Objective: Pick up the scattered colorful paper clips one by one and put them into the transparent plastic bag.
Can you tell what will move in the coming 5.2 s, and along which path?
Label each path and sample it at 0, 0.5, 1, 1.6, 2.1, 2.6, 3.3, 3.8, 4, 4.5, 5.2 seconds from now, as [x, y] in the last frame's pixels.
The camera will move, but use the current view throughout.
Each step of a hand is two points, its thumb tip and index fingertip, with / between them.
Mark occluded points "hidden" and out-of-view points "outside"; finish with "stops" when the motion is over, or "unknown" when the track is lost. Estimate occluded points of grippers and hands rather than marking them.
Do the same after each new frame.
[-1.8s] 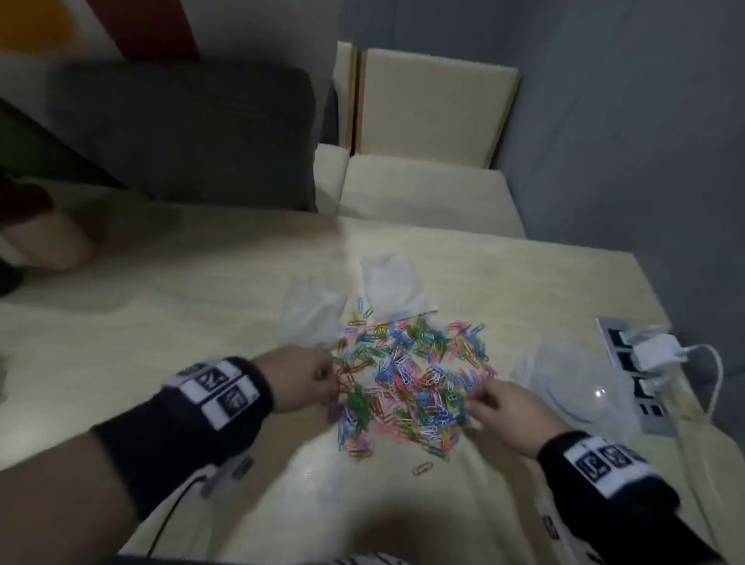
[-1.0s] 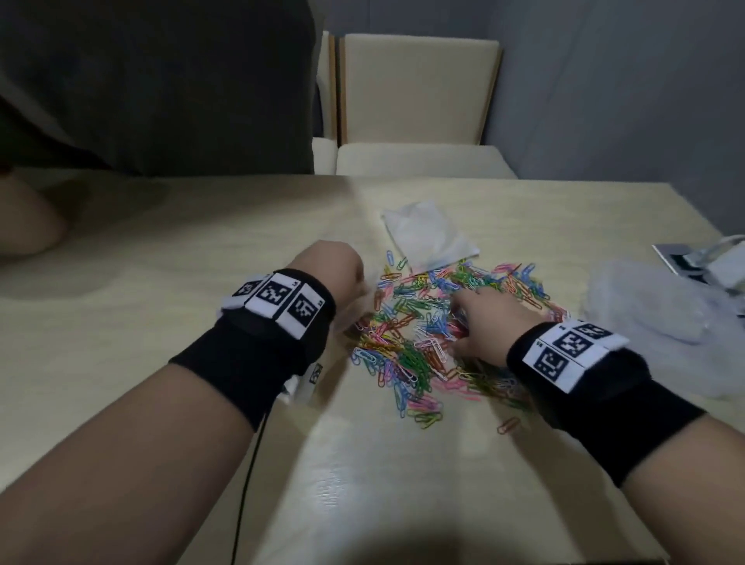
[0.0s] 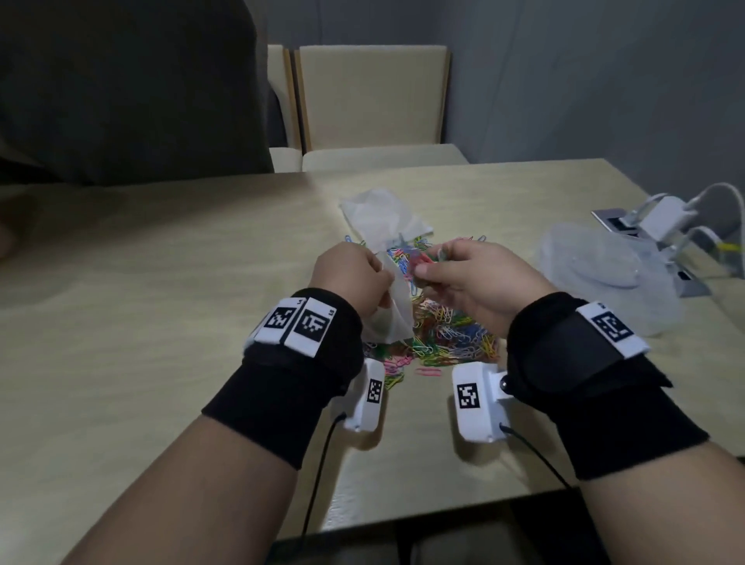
small transparent plastic bag: [392, 308] [399, 312] [411, 302] [405, 297] [403, 303] [404, 301] [418, 311] [409, 301] [410, 295] stops
colorful paper clips: [431, 305] [430, 315] [451, 326] [440, 320] [440, 310] [452, 302] [446, 321] [442, 331] [442, 331] [442, 331] [445, 312]
left hand: [384, 271]/[387, 296] [391, 283]/[407, 305] [399, 265]/[411, 291] [396, 252]/[401, 281] [393, 273]/[407, 268] [406, 278]/[393, 255] [412, 282]/[424, 264] [403, 274]/[410, 255] [396, 270]/[407, 252] [387, 275]/[402, 260] [398, 270]/[400, 261]
right hand: [416, 271]/[417, 264] [422, 298]/[417, 288] [427, 269]/[424, 265] [435, 310]/[437, 302] [459, 321]/[445, 311] [452, 262]/[457, 251] [437, 282]/[429, 286] [400, 306]/[427, 265] [426, 316]/[440, 310] [444, 269]/[435, 256] [470, 327]/[465, 325]

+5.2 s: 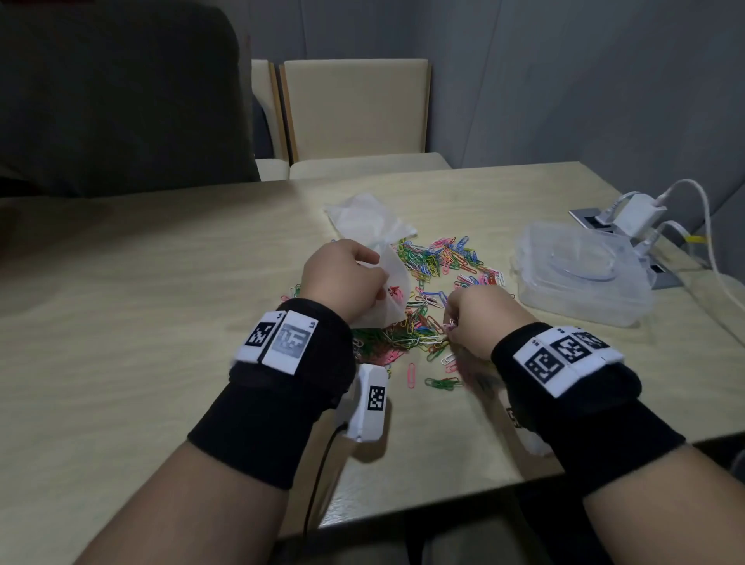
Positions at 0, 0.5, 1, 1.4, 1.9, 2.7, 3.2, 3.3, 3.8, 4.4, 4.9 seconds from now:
small transparent plastic bag: [390, 291] [391, 300] [391, 316] [388, 309] [368, 287] [376, 294] [379, 310] [380, 310] [369, 295] [375, 296] [382, 299]
colorful paper clips: [428, 309] [416, 292] [408, 292] [418, 327] [394, 313] [416, 274] [399, 298] [409, 340] [416, 321] [420, 324] [425, 325]
left hand: [382, 269]/[383, 260] [384, 278]/[390, 293] [393, 281]/[406, 295] [387, 273]/[394, 281] [360, 254]/[357, 277] [364, 267]/[372, 285] [370, 270]/[379, 285] [370, 270]/[381, 285] [358, 267]/[355, 286] [364, 267]/[359, 285] [372, 271]/[379, 291]
right hand: [454, 323]/[449, 322] [409, 272]/[416, 263] [411, 279]/[401, 269] [404, 282]/[390, 269] [379, 355]/[381, 305] [410, 260]/[412, 256] [393, 266]/[383, 267] [399, 273]/[384, 268] [450, 360]/[473, 338] [446, 352]/[449, 331] [485, 387]/[490, 386]

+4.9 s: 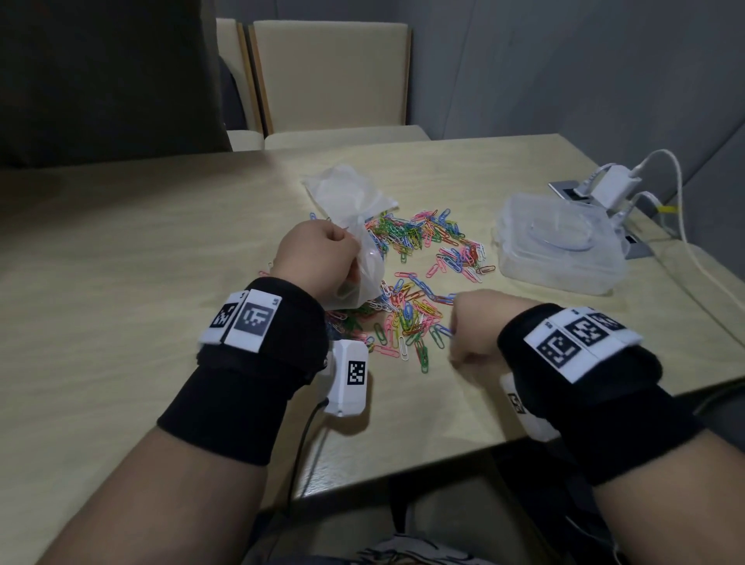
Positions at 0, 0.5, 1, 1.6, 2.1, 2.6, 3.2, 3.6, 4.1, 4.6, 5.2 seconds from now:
small transparent plastic bag: [364, 270] [353, 271] [345, 269] [338, 269] [342, 270] [353, 280] [358, 271] [344, 264] [327, 253] [353, 270] [349, 273]
colorful paper clips: [407, 297] [401, 290] [392, 283] [377, 296] [392, 296] [378, 254] [386, 307] [386, 307] [386, 307] [385, 301] [386, 298]
left hand: [354, 242]/[361, 262] [336, 238]/[337, 261] [326, 237]/[329, 257] [324, 235]/[328, 254] [329, 238]/[334, 261] [343, 240]/[353, 259] [344, 237]/[352, 259] [316, 216]/[318, 240] [306, 195]/[307, 208] [345, 227]/[342, 243] [336, 229]/[335, 247]
right hand: [467, 355]/[471, 354] [415, 275]/[455, 249] [419, 227]/[442, 215] [394, 276]/[390, 259] [411, 266]/[412, 262] [371, 239]/[373, 236] [377, 236]/[376, 242] [385, 252]/[399, 264] [366, 230]/[382, 265] [395, 346]/[419, 286] [410, 290]/[414, 282]

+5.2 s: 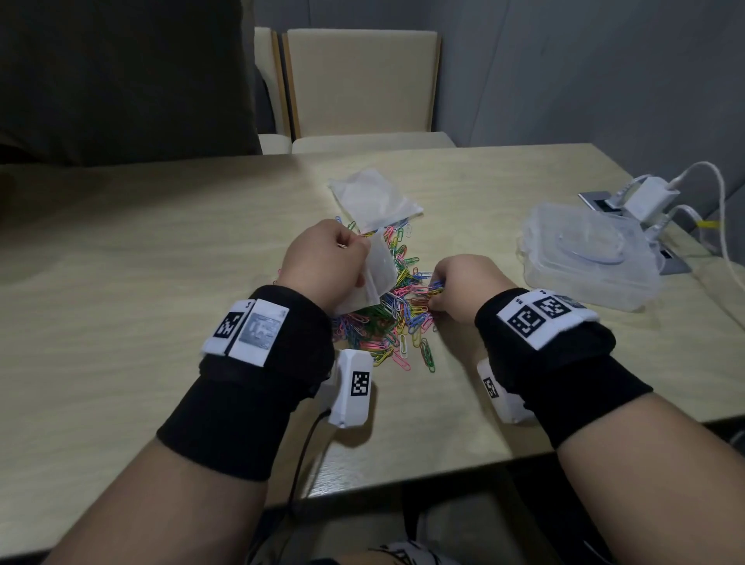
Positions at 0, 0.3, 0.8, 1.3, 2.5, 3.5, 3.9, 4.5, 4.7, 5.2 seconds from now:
small transparent plastic bag: [374, 276] [374, 277] [374, 284] [377, 273] [360, 270] [368, 274] [360, 272] stops
colorful paper clips: [409, 303] [418, 278] [403, 279] [402, 313] [395, 306] [396, 316] [395, 313] [376, 306] [383, 301] [406, 252]
left hand: [363, 233]/[361, 251] [362, 233]/[362, 256] [363, 236]/[372, 262] [358, 229]/[365, 257] [350, 225]/[351, 245] [349, 226]/[357, 247] [340, 224]/[343, 249] [334, 225]/[339, 249] [336, 226]/[341, 250] [340, 227]/[347, 252]
right hand: [432, 296]/[436, 288] [422, 264]/[428, 261] [387, 251]/[381, 250] [432, 252]/[425, 261] [414, 293]/[413, 295] [392, 241]/[371, 234] [415, 385]/[438, 324] [374, 320]/[384, 285] [398, 299]/[395, 284] [404, 245]/[412, 237]

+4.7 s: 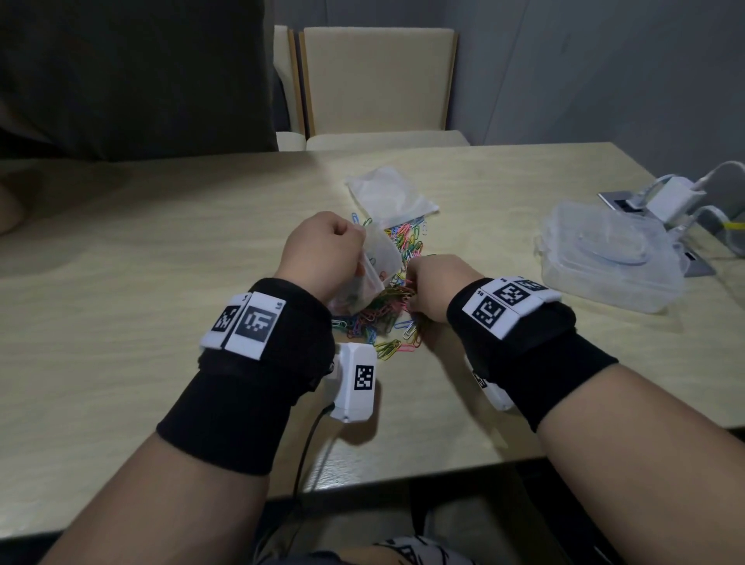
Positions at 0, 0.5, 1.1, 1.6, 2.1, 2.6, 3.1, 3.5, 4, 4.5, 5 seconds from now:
small transparent plastic bag: [375, 266] [377, 269] [376, 278] [329, 249] [276, 235] [323, 263] [335, 267] [343, 278] [330, 268] stops
colorful paper clips: [399, 297] [425, 249] [397, 263] [385, 290] [361, 279] [363, 279] [368, 245] [365, 268] [368, 277] [374, 281] [377, 252]
left hand: [355, 222]/[360, 245] [359, 223]/[366, 248] [364, 224]/[371, 244] [299, 191]/[312, 207] [228, 176]/[237, 185] [305, 214]/[310, 234] [319, 225]/[326, 247] [329, 231]/[339, 251] [309, 219]/[320, 241] [317, 225]/[325, 249] [313, 222]/[324, 246]
right hand: [415, 296]/[411, 281] [423, 242]/[431, 234] [396, 240]/[378, 225] [401, 337]/[426, 319] [356, 304]/[384, 265] [391, 290]/[384, 285] [365, 228]/[363, 221] [360, 245]/[351, 245] [362, 297]/[367, 255] [398, 287]/[395, 290] [384, 244]/[380, 239]

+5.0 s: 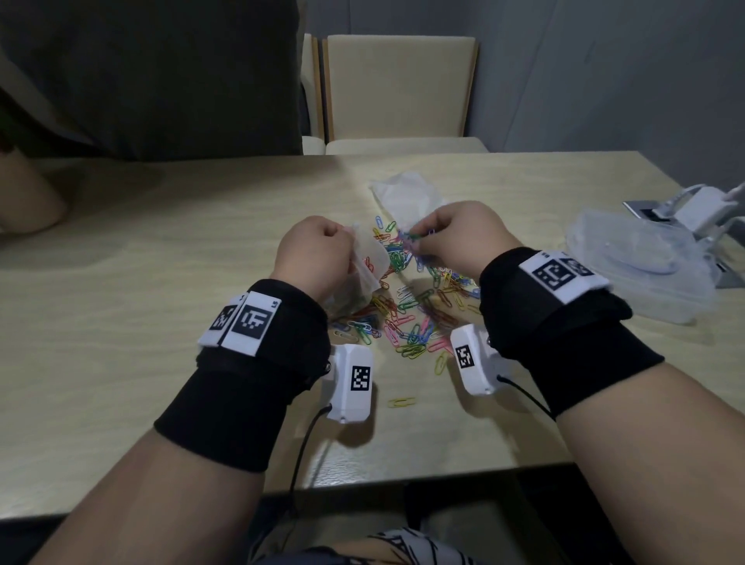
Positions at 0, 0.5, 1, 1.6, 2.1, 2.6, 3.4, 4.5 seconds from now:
small transparent plastic bag: [363, 270] [365, 276] [349, 269] [355, 272] [357, 272] [352, 274] [358, 278] [330, 265]
colorful paper clips: [406, 254] [386, 255] [404, 282] [415, 281] [410, 281] [403, 260] [383, 252] [370, 271]
left hand: [345, 224]/[356, 247] [354, 230]/[364, 244] [331, 223]/[343, 246] [338, 229]/[349, 250] [341, 231]/[350, 255] [332, 235]/[344, 255] [344, 231]/[354, 251] [310, 224]/[320, 233]
right hand: [413, 246]/[410, 242] [387, 247]/[380, 246] [401, 366]/[426, 359] [434, 344]/[459, 312] [413, 324]/[432, 312] [384, 314]/[394, 283] [373, 238]/[383, 237] [370, 277]/[382, 261]

